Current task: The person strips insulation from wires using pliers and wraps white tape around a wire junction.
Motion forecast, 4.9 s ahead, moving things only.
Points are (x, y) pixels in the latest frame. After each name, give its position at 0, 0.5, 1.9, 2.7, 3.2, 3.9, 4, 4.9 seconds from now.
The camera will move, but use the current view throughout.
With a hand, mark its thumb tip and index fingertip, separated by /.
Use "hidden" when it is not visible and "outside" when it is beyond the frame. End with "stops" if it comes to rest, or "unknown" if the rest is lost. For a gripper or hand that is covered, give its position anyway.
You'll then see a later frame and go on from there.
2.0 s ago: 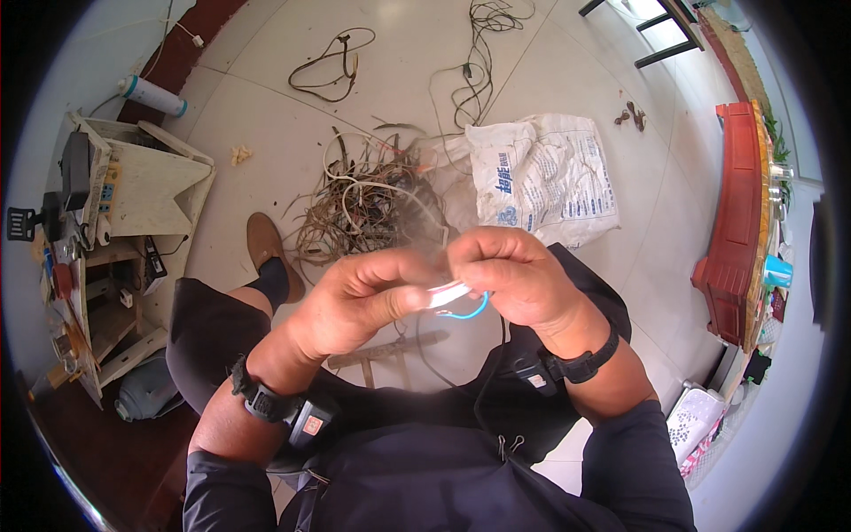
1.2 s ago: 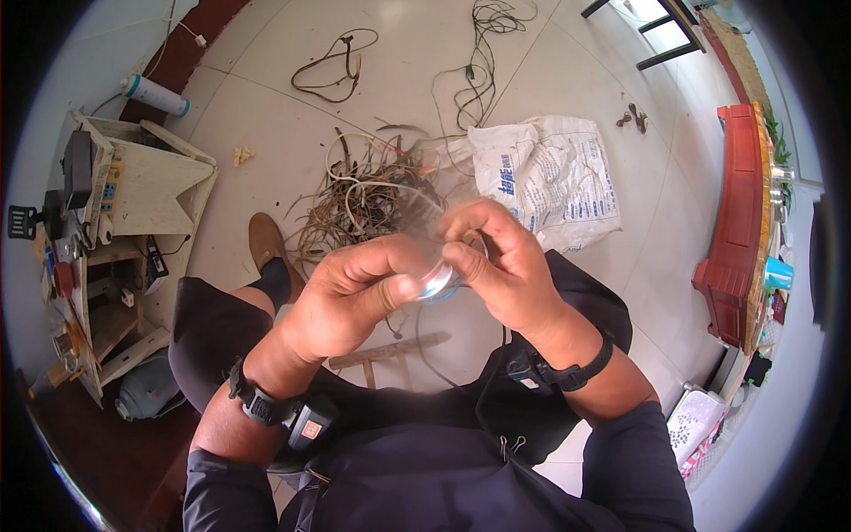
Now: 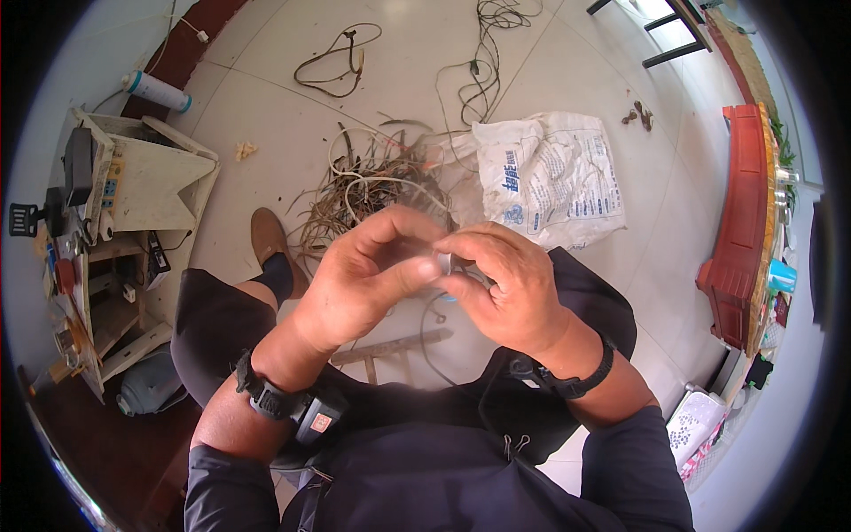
white sheathed cable with blue and red inner wires: (445, 263) (448, 264) (449, 262) (447, 262) (441, 256) (432, 237) (432, 236) (451, 232)
left hand: (435, 267)/(439, 244) (433, 268)/(437, 253) (431, 264)/(449, 255) (431, 267)/(450, 262) (436, 270)/(435, 256) (415, 249)/(419, 239) (415, 247)/(419, 238) (421, 256)/(420, 239)
right hand: (439, 277)/(445, 250) (439, 282)/(450, 261) (447, 279)/(439, 253) (444, 279)/(433, 253) (449, 263)/(454, 250) (447, 254)/(446, 230) (444, 257)/(443, 232) (478, 237)/(476, 223)

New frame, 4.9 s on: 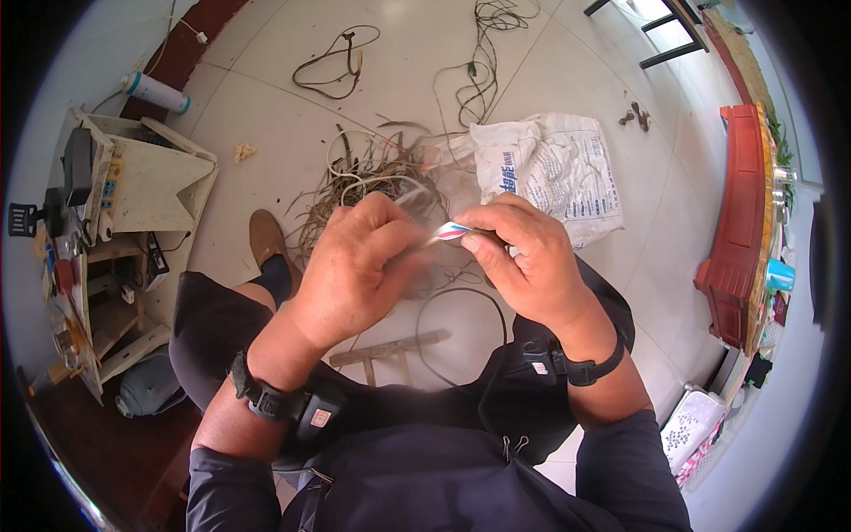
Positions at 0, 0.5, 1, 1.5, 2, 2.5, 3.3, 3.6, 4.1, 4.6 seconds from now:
white sheathed cable with blue and red inner wires: (448, 233) (450, 244) (450, 254) (448, 253) (435, 242) (430, 249) (423, 246) (424, 247) stops
left hand: (418, 257)/(418, 239) (409, 256)/(418, 238) (417, 261)/(420, 244) (432, 259)/(432, 246) (427, 255)/(423, 247) (436, 269)/(424, 260) (427, 262)/(416, 255) (424, 261)/(416, 252) (423, 268)/(417, 255) (431, 270)/(422, 260)
right hand: (475, 238)/(473, 223) (458, 257)/(459, 238) (446, 263)/(457, 254) (442, 264)/(450, 251) (455, 265)/(462, 256) (454, 256)/(453, 270) (453, 235)/(465, 227) (439, 247)/(450, 243) (452, 250)/(454, 246) (450, 250)/(465, 250)

